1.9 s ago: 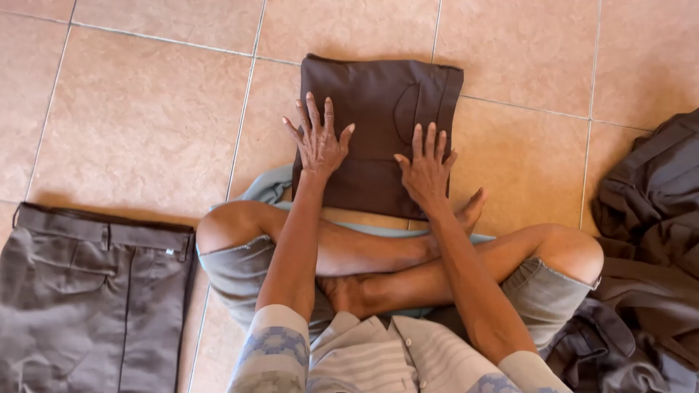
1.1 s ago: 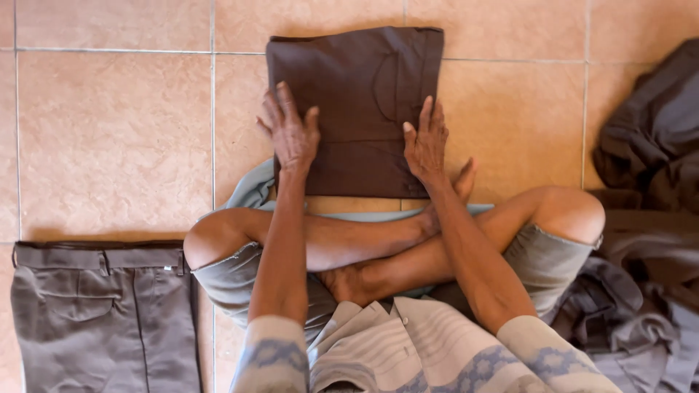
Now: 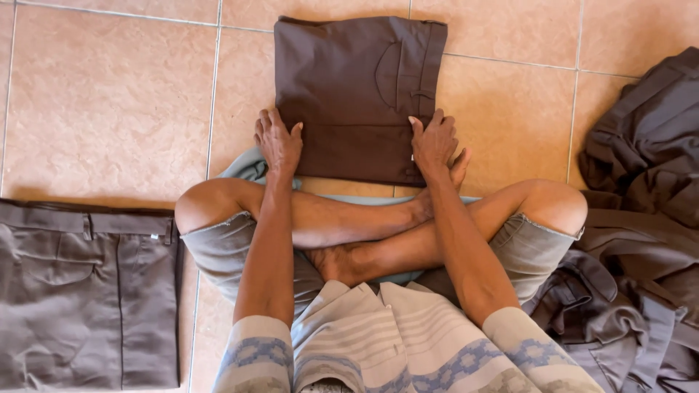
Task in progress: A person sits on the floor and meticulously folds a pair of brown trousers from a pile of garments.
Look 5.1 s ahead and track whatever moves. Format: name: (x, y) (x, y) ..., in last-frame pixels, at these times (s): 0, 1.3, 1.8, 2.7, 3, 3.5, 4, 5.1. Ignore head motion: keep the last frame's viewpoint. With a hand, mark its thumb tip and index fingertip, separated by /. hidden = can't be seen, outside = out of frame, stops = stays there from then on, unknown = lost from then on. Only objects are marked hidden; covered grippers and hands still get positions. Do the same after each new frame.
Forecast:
folded brown trousers: (358, 100) (351, 113) (195, 145) (112, 314) (113, 319) (114, 310) (114, 310) hidden
left hand: (301, 126)/(276, 109) (286, 135)/(260, 121) (77, 264)/(54, 247) outside outside outside (94, 266)/(31, 281) (680, 311)/outside
right hand: (410, 118)/(441, 110) (403, 108)/(411, 104) (222, 110)/(222, 107) (111, 276)/(83, 259) (108, 277)/(71, 267) (114, 276)/(90, 253) (134, 180)/(139, 120) (658, 353)/outside

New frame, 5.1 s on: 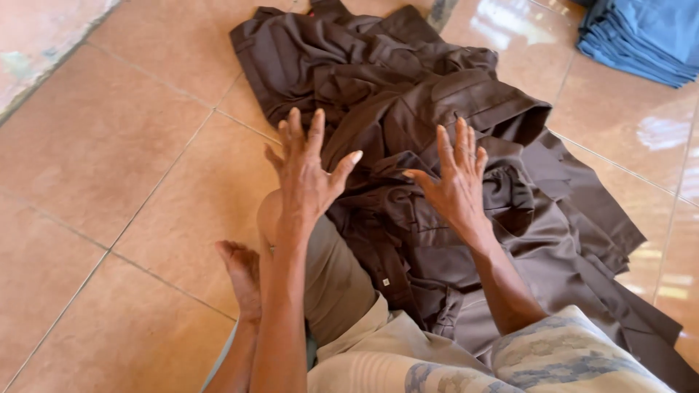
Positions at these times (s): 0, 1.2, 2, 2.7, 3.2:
brown trousers with red label: (431, 136) (445, 145) (417, 128) (359, 99) (301, 105)
left hand: (359, 155)/(319, 112) (444, 200)/(417, 187) (359, 147)/(346, 144) (331, 127)/(291, 100) (325, 154)/(325, 137)
right hand: (406, 174)/(442, 127) (427, 257)/(435, 226) (431, 164)/(517, 95) (402, 91)/(396, 64) (297, 142)/(312, 64)

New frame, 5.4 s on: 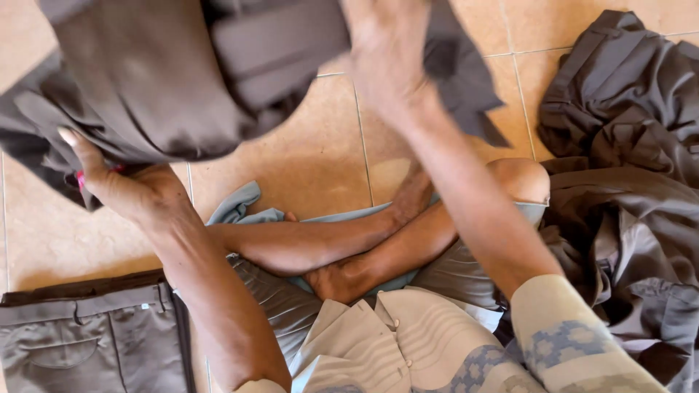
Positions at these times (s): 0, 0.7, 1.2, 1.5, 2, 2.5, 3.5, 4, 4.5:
brown trousers with red label: (229, 76) (276, 155) (325, 145) (322, 147) (314, 161) (302, 161) (301, 162) (310, 128) (325, 141)
left hand: (83, 142)/(79, 119) (332, 49)/(283, 10) (317, 166)/(303, 149) (303, 161)/(294, 153) (324, 178)/(300, 123) (373, 182)/(367, 144) (230, 152)/(234, 153) (212, 107)/(219, 104) (239, 145)/(248, 154)

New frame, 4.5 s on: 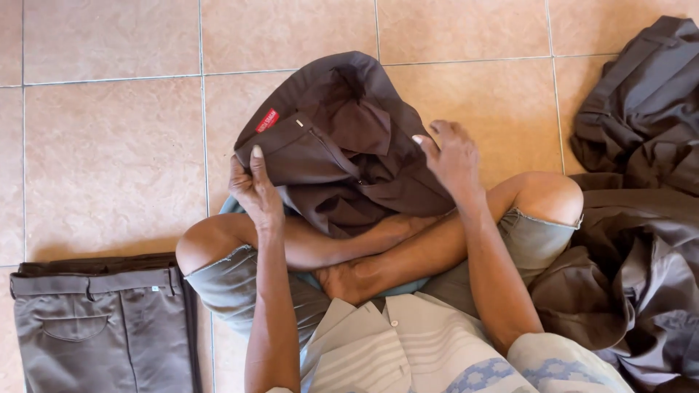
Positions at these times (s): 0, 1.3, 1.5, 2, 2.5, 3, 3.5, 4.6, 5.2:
brown trousers with red label: (344, 147) (352, 151) (360, 153) (347, 161) (294, 142) (279, 149) (299, 132) (294, 118) (293, 101)
left hand: (258, 148)/(267, 157) (329, 111)/(328, 109) (335, 115)/(332, 109) (366, 137)/(373, 124) (190, 115)/(182, 119) (121, 156)/(133, 166) (102, 176)/(112, 178) (100, 185)/(104, 188) (101, 187)/(102, 192)
right hand: (420, 141)/(426, 132) (440, 216)/(437, 163) (446, 182)/(451, 142) (422, 152)/(412, 136) (357, 178)/(374, 130) (374, 184)/(363, 169) (378, 183)/(409, 172) (408, 165)/(409, 159) (404, 112)/(410, 75)

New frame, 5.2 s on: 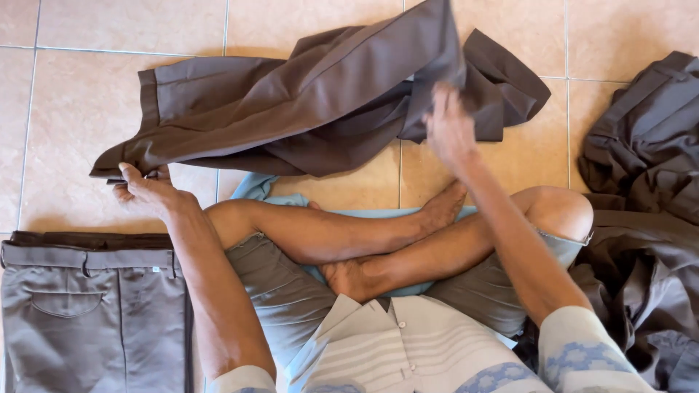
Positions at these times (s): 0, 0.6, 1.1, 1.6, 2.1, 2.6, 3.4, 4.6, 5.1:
brown trousers with red label: (322, 98) (340, 113) (348, 113) (351, 114) (353, 113) (347, 112) (344, 114) (350, 114) (364, 113)
left hand: (121, 168)/(120, 172) (123, 173)/(125, 174) (127, 168)/(130, 170) (126, 166)/(130, 169) (126, 164)/(128, 166) (133, 164)/(134, 167) (126, 169)/(129, 171) (141, 165)/(136, 176) (400, 152)/(390, 125)
right hand: (430, 119)/(442, 83) (520, 140)/(529, 128) (428, 144)/(421, 131) (472, 109)/(472, 70) (393, 158)/(389, 142) (432, 127)/(422, 113) (405, 158)/(404, 151) (438, 132)/(438, 128) (439, 124)/(435, 116)

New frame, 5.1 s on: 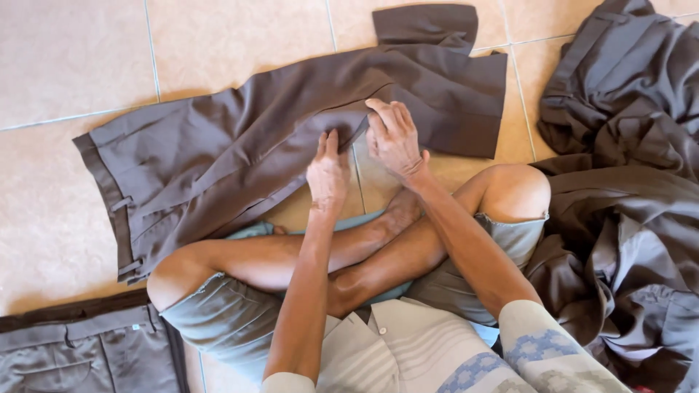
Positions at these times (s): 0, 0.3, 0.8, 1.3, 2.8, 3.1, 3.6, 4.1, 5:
brown trousers with red label: (300, 126) (284, 127) (247, 145) (221, 108) (262, 133) (261, 132) (249, 133) (225, 142) (299, 134)
left hand: (349, 156)/(332, 131) (265, 148)/(273, 124) (147, 165)/(142, 139) (105, 108)/(104, 90) (265, 184)/(268, 187) (266, 191)/(268, 194) (281, 198)/(291, 175) (288, 199)/(296, 173) (292, 203)/(279, 172)
right hand: (375, 123)/(369, 116) (390, 122)/(391, 107) (411, 121)/(405, 106) (444, 49)/(427, 24) (445, 122)/(450, 122) (445, 121)/(452, 122) (422, 100)/(424, 92) (366, 127)/(379, 124) (445, 114)/(464, 95)

